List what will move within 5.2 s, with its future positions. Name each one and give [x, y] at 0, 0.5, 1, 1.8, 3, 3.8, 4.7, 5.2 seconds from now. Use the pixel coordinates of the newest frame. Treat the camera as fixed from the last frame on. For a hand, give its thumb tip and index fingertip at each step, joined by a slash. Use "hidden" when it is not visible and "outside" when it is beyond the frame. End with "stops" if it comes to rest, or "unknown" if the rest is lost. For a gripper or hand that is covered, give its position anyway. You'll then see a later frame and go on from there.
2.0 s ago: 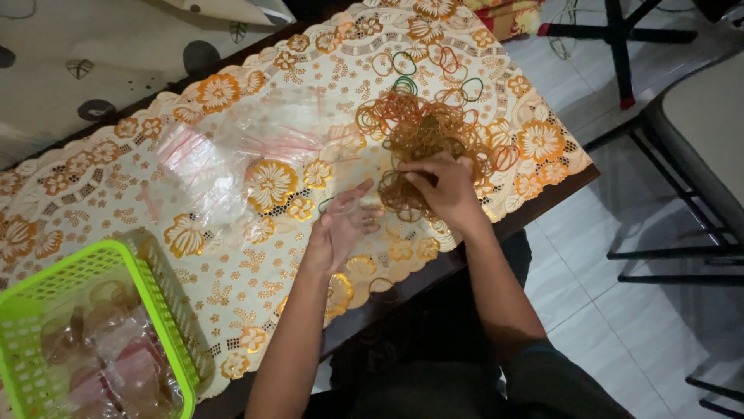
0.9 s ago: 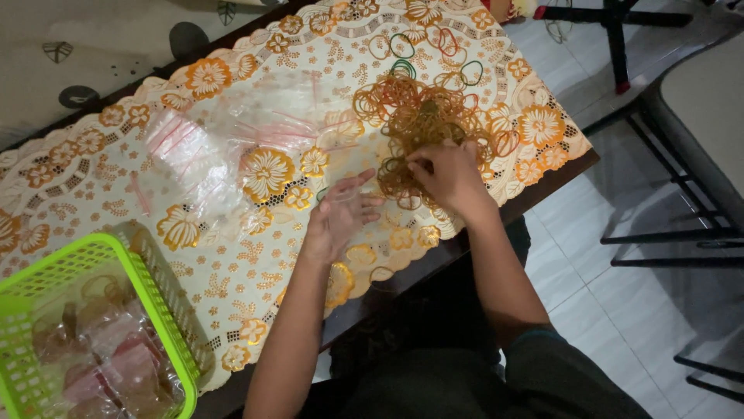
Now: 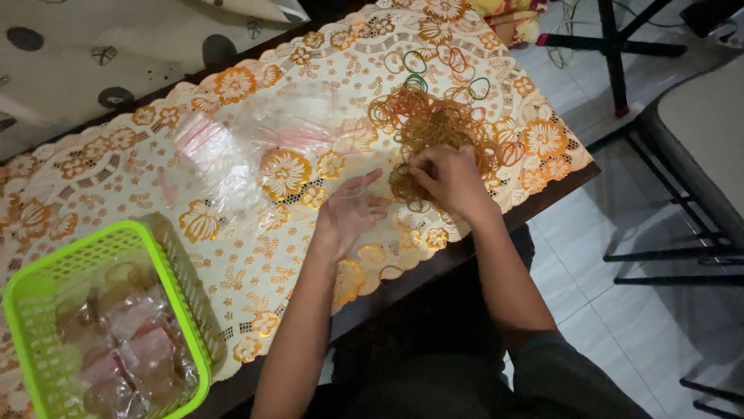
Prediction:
small clear zip bag: [351, 212] [321, 218] [319, 219] [335, 226] [357, 217] [331, 208] [326, 210] [341, 214]
tan rubber band: [409, 170] [348, 183] [342, 217] hidden hidden hidden hidden hidden
tan rubber band: hidden hidden hidden hidden [404, 150] [344, 181] [345, 211] [347, 196]
left hand: [322, 199]/[365, 179] [294, 209]/[335, 195] [319, 198]/[340, 197] [335, 202]/[349, 215] [351, 192]/[371, 193] [316, 188]/[342, 183] [316, 189]/[342, 189] [344, 197]/[359, 194]
right hand: [411, 175]/[413, 171] [360, 179]/[350, 162] [354, 226]/[349, 226] [346, 208]/[350, 230] [407, 158]/[404, 148] [344, 181]/[345, 170] [349, 215]/[352, 220] [351, 184]/[348, 184]

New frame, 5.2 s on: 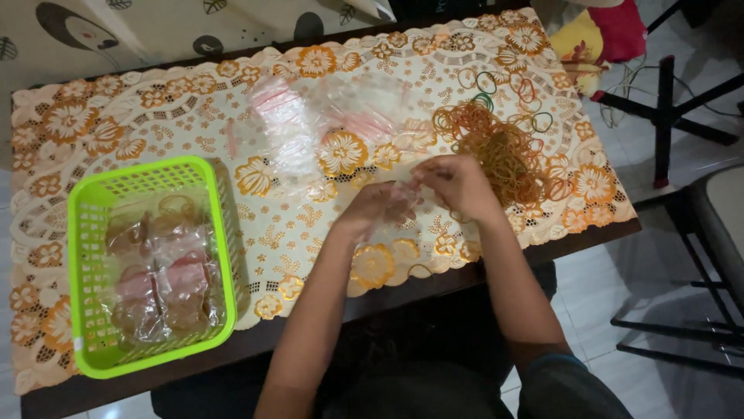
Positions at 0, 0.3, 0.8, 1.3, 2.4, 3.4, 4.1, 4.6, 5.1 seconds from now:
small clear zip bag: [395, 204] [391, 209] [395, 213] [401, 209] [415, 201] [398, 194] [369, 193] [385, 196] [387, 203]
tan rubber band: hidden hidden hidden hidden [475, 142] [441, 172] [399, 182] [406, 179] hidden
left hand: [400, 189]/[413, 190] [403, 189]/[412, 196] [412, 197]/[414, 212] [415, 197]/[420, 207] [413, 185]/[428, 189] [382, 168]/[415, 169] [382, 166]/[396, 169] [379, 171]/[398, 178] [398, 186]/[407, 183]
right hand: [417, 177]/[413, 176] [408, 188]/[397, 190] [409, 198]/[416, 220] [418, 205]/[417, 222] [489, 148]/[477, 141] [449, 170]/[445, 166] [425, 182]/[407, 170] [420, 178]/[413, 176] [405, 191]/[392, 200]

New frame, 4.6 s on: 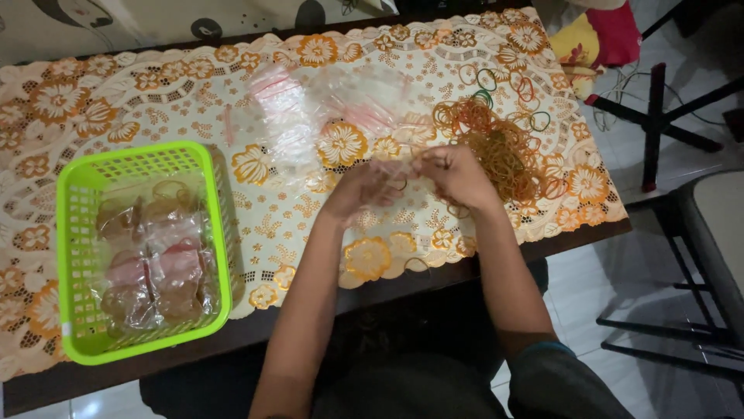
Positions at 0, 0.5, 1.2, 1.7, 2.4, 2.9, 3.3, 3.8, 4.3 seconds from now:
small clear zip bag: [384, 186] [385, 193] [385, 202] [395, 195] [410, 203] [410, 199] [408, 199] [403, 192] [391, 188]
tan rubber band: hidden hidden hidden hidden hidden hidden [469, 164] [460, 149] [455, 157]
left hand: [379, 160]/[398, 169] [397, 177]/[406, 175] [397, 177]/[408, 179] [396, 175]/[407, 173] [417, 181]/[430, 187] [416, 177]/[431, 182] [415, 176]/[432, 181] [401, 165]/[426, 169] [383, 166]/[412, 165]
right hand: [419, 168]/[413, 166] [405, 180]/[391, 189] [377, 202]/[376, 200] [401, 174]/[397, 187] [464, 174]/[463, 171] [466, 173]/[463, 172] [467, 164]/[469, 164] [469, 159]/[461, 146] [460, 165]/[454, 156]

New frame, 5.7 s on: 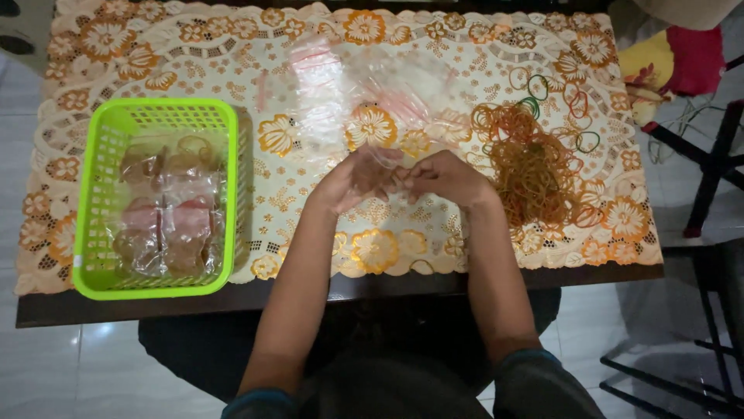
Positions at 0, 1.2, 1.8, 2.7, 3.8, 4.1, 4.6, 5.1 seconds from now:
small clear zip bag: [372, 173] [389, 177] [400, 174] [429, 197] [430, 193] [411, 177] [381, 162] [381, 166]
tan rubber band: hidden hidden hidden hidden [491, 153] [464, 151] [408, 145] [403, 174]
left hand: [360, 144]/[401, 156] [398, 167]/[407, 168] [412, 161]/[421, 161] [435, 167]/[455, 179] [433, 168]/[453, 180] [400, 140]/[436, 149] [363, 131]/[405, 137] [363, 134]/[403, 146]
right hand: [406, 187]/[402, 186] [398, 195]/[400, 196] [400, 184]/[405, 184] [497, 170]/[492, 163] [487, 176]/[493, 171] [473, 163]/[471, 154] [419, 146]/[412, 130] [411, 176]/[402, 175]

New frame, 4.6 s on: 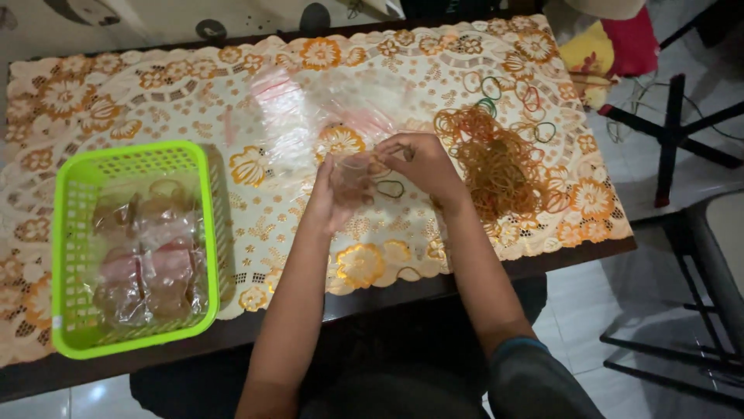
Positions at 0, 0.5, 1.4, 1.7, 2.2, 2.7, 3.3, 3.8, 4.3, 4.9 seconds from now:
small clear zip bag: [350, 180] [350, 184] [366, 193] [367, 194] [371, 200] [369, 196] [388, 203] stops
tan rubber band: [372, 161] [372, 188] hidden hidden hidden hidden hidden hidden hidden hidden
left hand: [328, 153]/[369, 153] [329, 156]/[368, 162] [379, 177]/[388, 185] [380, 189]/[379, 201] [387, 196]/[388, 200] [377, 185]/[386, 194] [384, 169]/[407, 175] stops
right hand: [382, 160]/[374, 146] [380, 189]/[371, 190] [376, 189]/[367, 189] [382, 194]/[362, 191] [377, 211]/[373, 203] [381, 190]/[372, 182] [461, 170]/[464, 167] [468, 171]/[475, 158] [468, 170]/[473, 158] [467, 170]/[465, 164]

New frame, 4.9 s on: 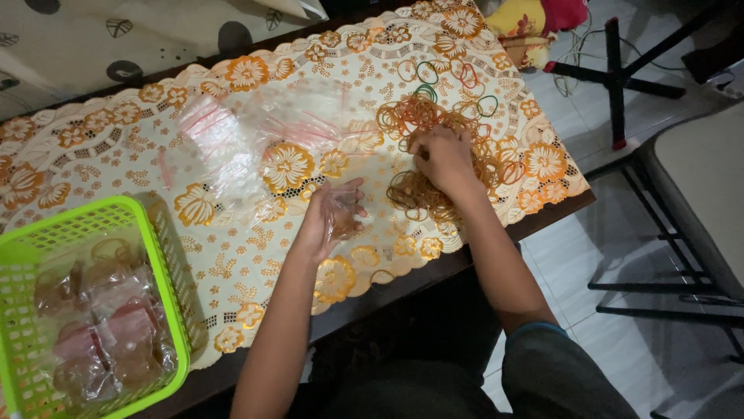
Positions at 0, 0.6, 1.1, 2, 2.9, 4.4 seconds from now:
small clear zip bag: [341, 214] [340, 214] [341, 214] [338, 213] [332, 212] [280, 211]
tan rubber band: hidden hidden hidden [401, 145] [363, 155] [310, 196]
left hand: [328, 181]/[360, 181] [327, 180]/[358, 180] [327, 180]/[360, 179] [322, 182]/[359, 181] [313, 180]/[353, 176] [243, 186]/[295, 166]
right hand: [417, 163]/[415, 158] [417, 160]/[415, 149] [418, 161]/[418, 161] [411, 149]/[407, 148] [383, 172]/[380, 164] [331, 194]/[318, 193]

